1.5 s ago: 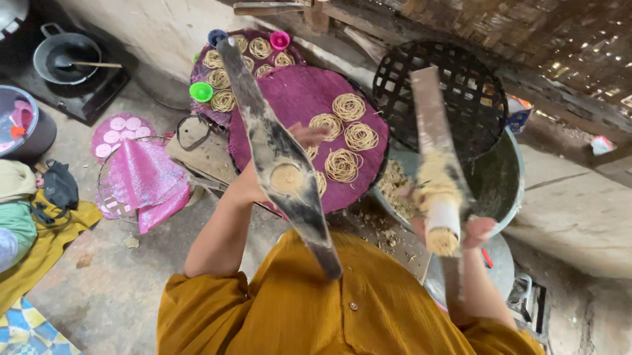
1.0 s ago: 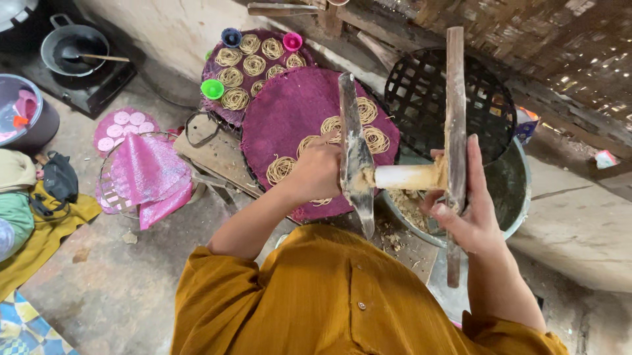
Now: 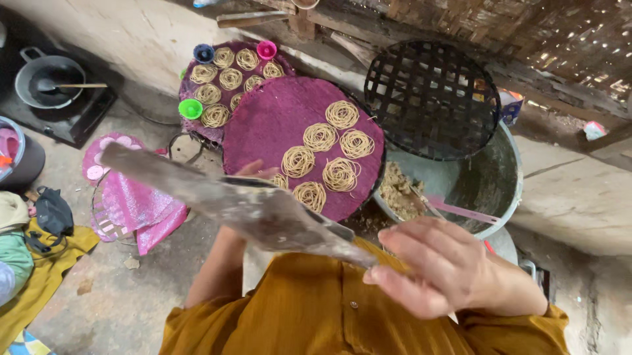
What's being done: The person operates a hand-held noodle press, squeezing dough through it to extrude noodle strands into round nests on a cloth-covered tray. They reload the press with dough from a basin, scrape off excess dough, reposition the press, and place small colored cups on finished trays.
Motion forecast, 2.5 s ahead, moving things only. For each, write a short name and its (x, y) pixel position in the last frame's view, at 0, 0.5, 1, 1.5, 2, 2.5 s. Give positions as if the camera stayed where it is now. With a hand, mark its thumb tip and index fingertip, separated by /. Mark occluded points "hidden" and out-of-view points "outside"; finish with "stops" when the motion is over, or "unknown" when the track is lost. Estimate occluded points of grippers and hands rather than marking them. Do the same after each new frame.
dark wooden noodle press base with dough barrel: (281, 197) (182, 217) (161, 235) (164, 221) (193, 214) (310, 151)
wooden press handle with white plunger: (252, 210) (136, 242) (111, 267) (127, 248) (160, 233) (336, 135)
round purple cloth tray with seven noodle nests: (303, 148) (303, 148) (307, 152) (306, 153) (319, 150) (312, 148)
left hand: (242, 182)/(263, 158) (193, 212)/(183, 181) (175, 227)/(160, 198) (199, 220)/(184, 193) (216, 222)/(203, 193) (323, 171)/(313, 148)
right hand: (359, 265)/(376, 258) (386, 269)/(418, 234) (380, 209)/(385, 189) (375, 195)/(370, 185) (399, 155)/(401, 140) (384, 195)/(353, 182)

